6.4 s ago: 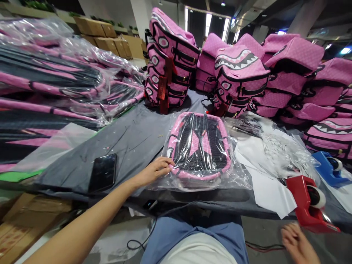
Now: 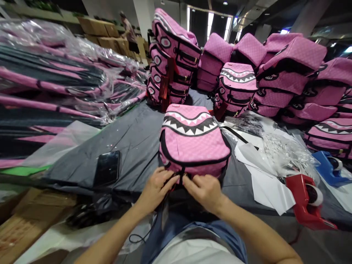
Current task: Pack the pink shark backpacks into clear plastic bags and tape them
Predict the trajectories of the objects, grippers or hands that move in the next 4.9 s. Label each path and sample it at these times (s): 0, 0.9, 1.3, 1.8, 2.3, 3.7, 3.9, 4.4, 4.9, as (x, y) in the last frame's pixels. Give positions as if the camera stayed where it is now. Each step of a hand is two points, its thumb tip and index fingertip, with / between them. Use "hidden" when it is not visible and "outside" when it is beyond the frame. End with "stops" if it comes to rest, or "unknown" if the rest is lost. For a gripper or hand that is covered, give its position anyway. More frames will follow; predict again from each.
pink shark backpack: (193, 143) (186, 148) (185, 149) (185, 143) stops
white tissue paper sheet: (271, 191) (271, 191) (271, 191) (265, 191) (264, 187) (194, 191) (194, 192) (209, 193) (212, 180)
left hand: (178, 175)/(176, 182) (170, 188)/(165, 188) (208, 200)/(205, 200) (201, 194)/(209, 183) (242, 214)/(243, 215) (181, 180)/(181, 186) (180, 185)/(178, 183) (202, 192)/(203, 190) (201, 192)/(205, 188)
right hand: (186, 183)/(182, 177) (211, 191)/(211, 190) (212, 182)/(210, 177) (263, 183)/(266, 186) (263, 179)/(263, 181) (210, 181)/(207, 181) (211, 183)/(203, 182) (223, 185)/(226, 186) (228, 168)/(231, 172)

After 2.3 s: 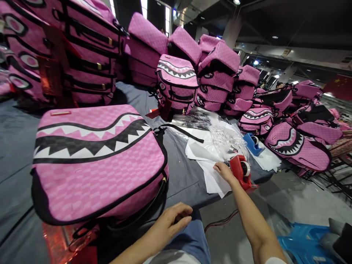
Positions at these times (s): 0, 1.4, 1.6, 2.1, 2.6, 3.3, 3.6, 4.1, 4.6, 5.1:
pink shark backpack: (99, 163) (99, 163) (99, 163) (99, 163) (99, 163) (107, 164) (104, 165) (87, 154) (88, 158) (92, 163)
white tissue paper sheet: (215, 176) (113, 231) (110, 236) (144, 219) (147, 200) (139, 217) (133, 219) (76, 211) (86, 220) (94, 231)
left hand: (191, 217)/(194, 216) (95, 221)/(104, 226) (87, 234)/(85, 231) (136, 221)/(140, 216) (136, 220)/(144, 211) (129, 226)/(132, 223) (124, 224)/(122, 229) (85, 207)/(82, 211) (70, 228)/(96, 221) (79, 239)/(98, 231)
right hand: (214, 168)/(214, 170) (149, 199)/(147, 200) (152, 201)/(143, 204) (170, 194)/(177, 192) (174, 173)/(178, 176) (160, 197)/(160, 196) (162, 193)/(158, 194) (140, 178)/(141, 176) (138, 190)/(144, 186) (150, 194)/(143, 199)

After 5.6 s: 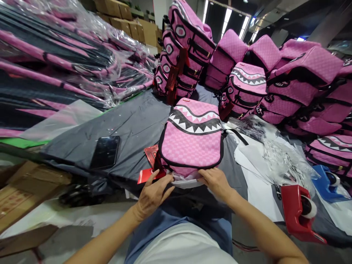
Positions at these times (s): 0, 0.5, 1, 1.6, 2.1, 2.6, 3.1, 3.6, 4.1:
white tissue paper sheet: (186, 182) (191, 183) (190, 183) (188, 184) (197, 182) (197, 181) (203, 181) (194, 185) (195, 185)
left hand: (172, 183)/(175, 176) (178, 179)/(183, 181) (182, 180)/(178, 184) (173, 189)/(179, 191) (193, 181)/(195, 180) (197, 189)/(191, 192) (204, 185)/(198, 193) (182, 180)/(189, 180) (181, 183)/(189, 179)
right hand: (199, 177)/(198, 172) (200, 180)/(198, 182) (199, 181)/(201, 182) (201, 184)/(202, 186) (206, 179)/(210, 180) (204, 174)/(206, 178) (217, 172)/(214, 178) (196, 189)/(202, 179) (199, 189)/(206, 185)

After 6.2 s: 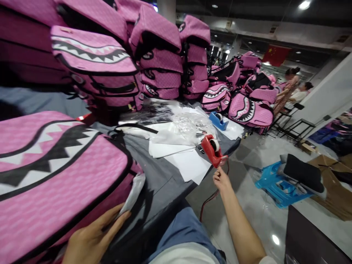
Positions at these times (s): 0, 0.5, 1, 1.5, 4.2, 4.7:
pink shark backpack: (58, 183) (31, 186) (30, 185) (37, 183) (66, 212) (41, 219)
left hand: (128, 216)/(129, 207) (137, 217)/(135, 203) (126, 213)/(133, 201) (124, 211)/(131, 200) outside unknown
right hand: (214, 163)/(217, 171) (129, 211)/(135, 213) (119, 213)/(127, 212) (127, 217)/(126, 217) outside outside

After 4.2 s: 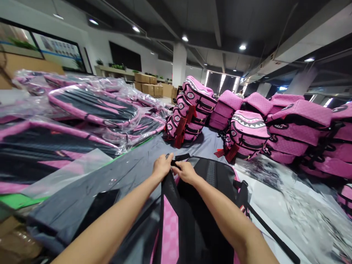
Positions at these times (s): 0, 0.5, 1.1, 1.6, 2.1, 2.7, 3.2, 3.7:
pink shark backpack: (201, 216) (199, 213) (205, 220) (207, 213) (208, 213) (209, 218) (202, 212) (201, 199)
left hand: (174, 155)/(171, 159) (173, 153)/(173, 160) (206, 164)/(201, 164) (235, 184)/(239, 180) (240, 192)/(240, 194) (227, 177)/(229, 163) (236, 214)/(231, 225) unknown
right hand: (173, 170)/(174, 173) (178, 164)/(175, 154) (224, 226)/(225, 220) (242, 168)/(242, 169) (257, 190)/(259, 192) (236, 186)/(238, 177) (225, 168)/(229, 163) (219, 173)/(218, 163)

